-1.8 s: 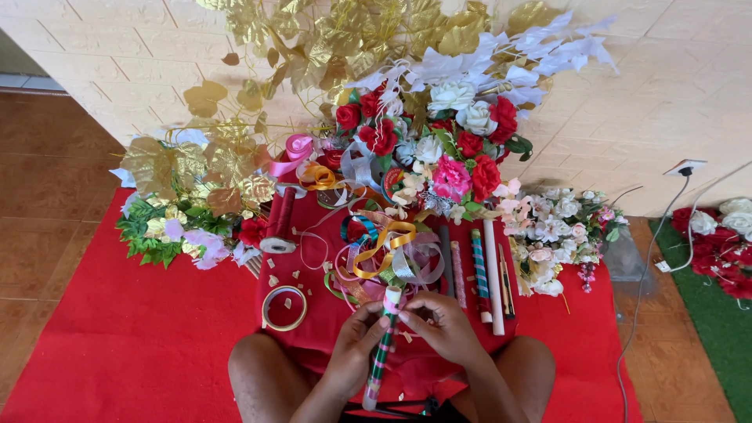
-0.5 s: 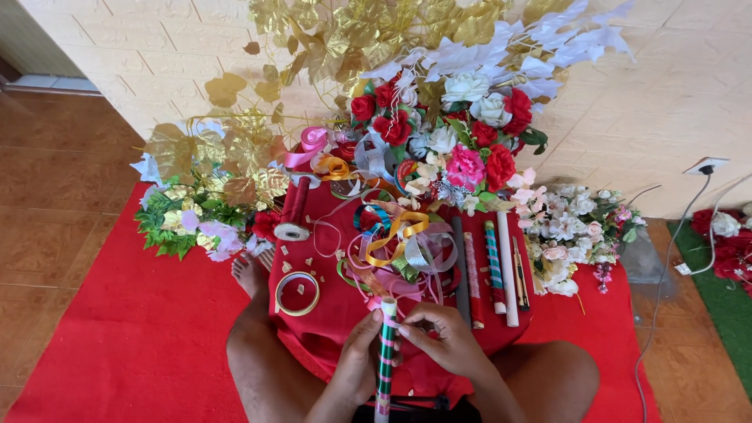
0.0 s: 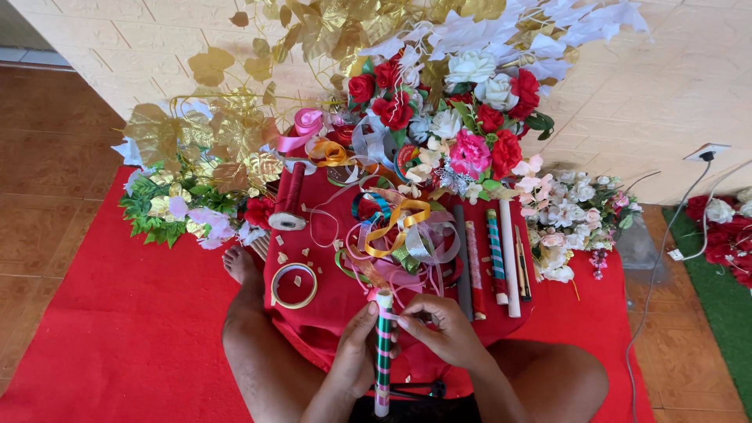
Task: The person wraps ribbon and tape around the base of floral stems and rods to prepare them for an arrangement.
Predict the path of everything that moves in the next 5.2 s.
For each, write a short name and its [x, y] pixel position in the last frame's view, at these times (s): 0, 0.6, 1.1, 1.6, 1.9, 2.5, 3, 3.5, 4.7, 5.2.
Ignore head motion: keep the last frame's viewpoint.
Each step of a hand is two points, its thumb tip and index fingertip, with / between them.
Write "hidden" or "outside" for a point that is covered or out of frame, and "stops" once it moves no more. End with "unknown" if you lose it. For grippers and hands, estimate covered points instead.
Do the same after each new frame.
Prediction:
green-wrapped white rod: [383, 351] [387, 332] [394, 319] [392, 314] [392, 317] [384, 320] [384, 318] stops
thin pink ribbon: [392, 315] [396, 300] [403, 288] [400, 286] stops
left hand: [378, 304]/[392, 313] [395, 309]/[395, 296] [396, 294]/[398, 287] [397, 296]/[398, 282] [394, 296]/[394, 283] [379, 292]/[384, 294] [378, 290]/[382, 294] [392, 300]/[392, 288] stops
right hand: [397, 320]/[393, 324] [402, 301]/[400, 309] [408, 289]/[406, 298] [404, 286]/[401, 292] [403, 289]/[402, 294] [394, 296]/[391, 300] [396, 293]/[394, 299] [401, 290]/[399, 296] stops

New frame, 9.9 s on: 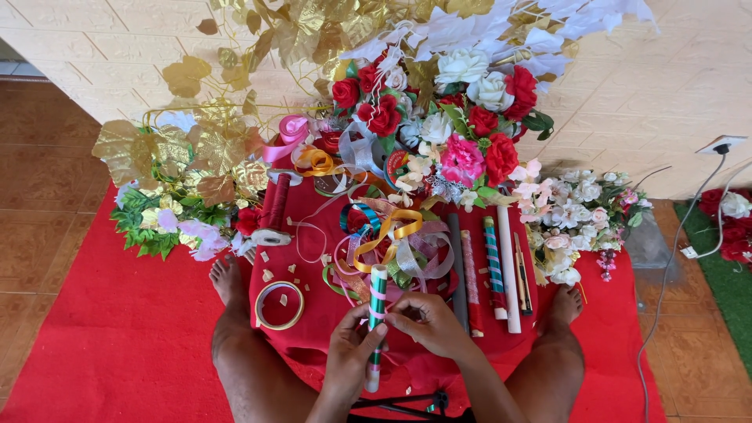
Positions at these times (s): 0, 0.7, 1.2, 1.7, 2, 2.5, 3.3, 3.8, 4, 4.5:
thin pink ribbon: [385, 315] [386, 316] [387, 316] [387, 320] [388, 324] [391, 328] stops
right hand: [387, 316]/[388, 322] [387, 318]/[388, 323] [389, 318]/[390, 324] [389, 323]/[389, 327] [390, 326]/[392, 330] [392, 330]/[394, 333] stops

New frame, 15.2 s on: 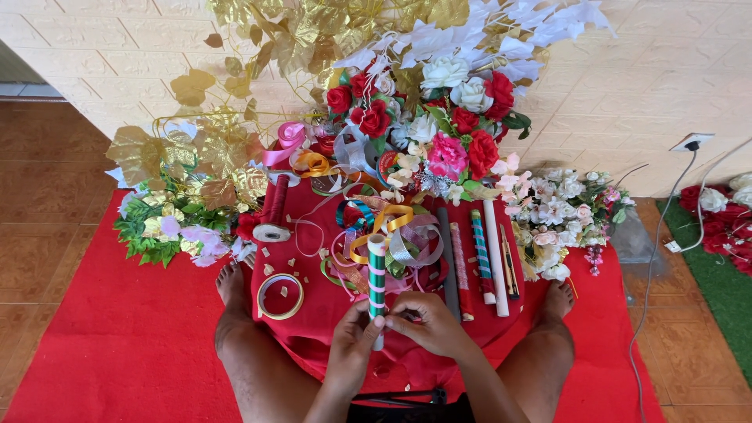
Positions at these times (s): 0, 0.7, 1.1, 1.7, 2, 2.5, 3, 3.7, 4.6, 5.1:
green-wrapped white rod: [377, 291] [363, 299] [357, 305] [358, 310] [358, 313] [355, 319] [352, 313] [345, 306] stops
thin pink ribbon: [385, 317] [389, 321] [387, 331] [391, 332] [395, 329] [396, 321] [387, 323] [388, 331] [400, 331] [407, 331]
left hand: [381, 320]/[385, 305] [371, 323]/[380, 308] [364, 330]/[375, 312] [365, 335]/[376, 315] [370, 337]/[378, 317] [377, 337]/[375, 311] [376, 328]/[374, 311] [372, 318]/[370, 299] stops
right hand: [385, 320]/[387, 323] [397, 321]/[393, 322] [397, 336]/[396, 326] [402, 331]/[399, 326] [401, 325]/[403, 321] [394, 329]/[395, 315] [388, 330]/[387, 316] [389, 337]/[384, 334] [403, 342]/[397, 341] [418, 343]/[413, 343]

